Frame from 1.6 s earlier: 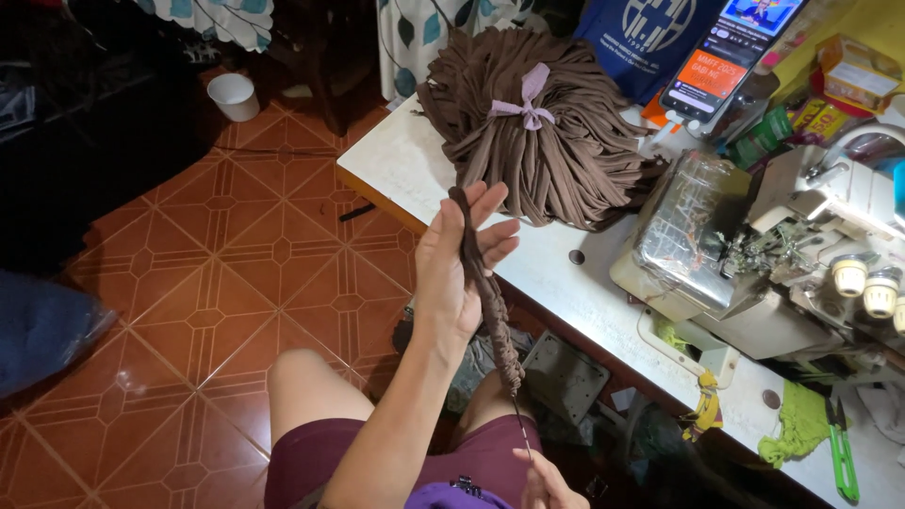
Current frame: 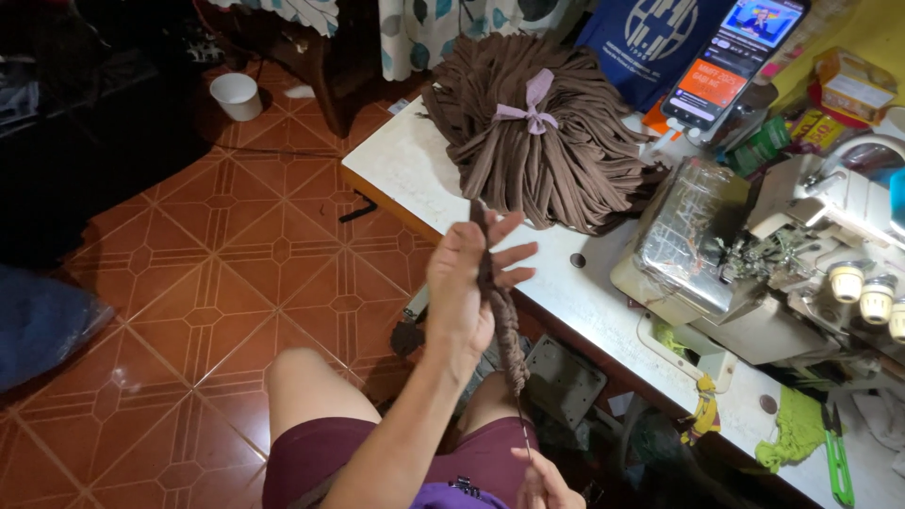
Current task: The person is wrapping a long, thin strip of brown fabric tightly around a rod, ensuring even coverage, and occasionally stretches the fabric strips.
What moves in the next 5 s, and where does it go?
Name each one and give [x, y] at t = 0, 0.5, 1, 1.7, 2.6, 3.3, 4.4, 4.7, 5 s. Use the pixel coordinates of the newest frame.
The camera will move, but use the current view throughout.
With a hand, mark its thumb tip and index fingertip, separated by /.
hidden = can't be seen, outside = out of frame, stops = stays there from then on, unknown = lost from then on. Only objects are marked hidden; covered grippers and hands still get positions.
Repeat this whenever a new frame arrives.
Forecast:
long brown fabric strip: [499, 303] [449, 278] [529, 377] [508, 336] [478, 448] outside [299, 508] outside outside
left hand: [475, 223]/[490, 223] [397, 197]/[416, 200] [501, 279]/[504, 281] [537, 339]/[531, 334] [171, 251]/[155, 242] unknown

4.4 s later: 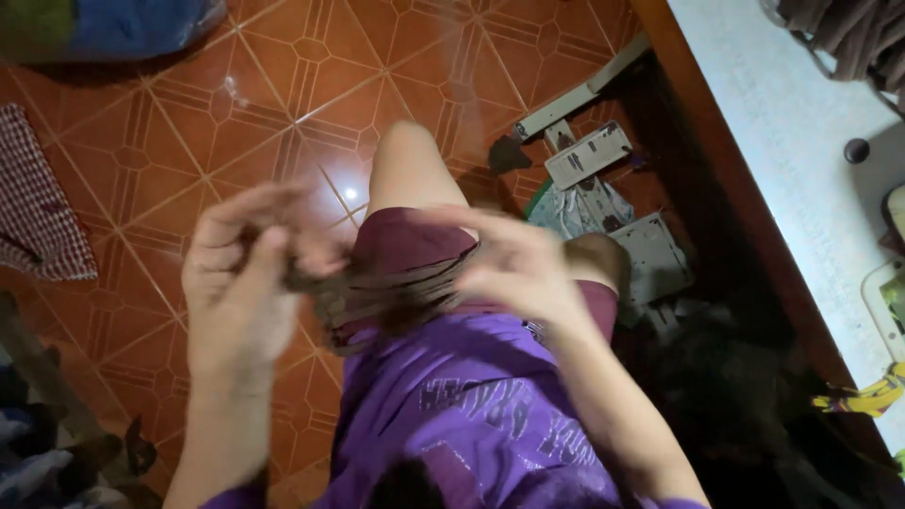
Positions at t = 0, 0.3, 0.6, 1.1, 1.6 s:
long brown fabric strip: [382, 283] [264, 289] [354, 309] [416, 294] [416, 294]
right hand: [466, 279]/[442, 221] [462, 295]/[456, 268] [603, 274]/[591, 247] [751, 164]/[734, 152] [844, 106]/[842, 81]

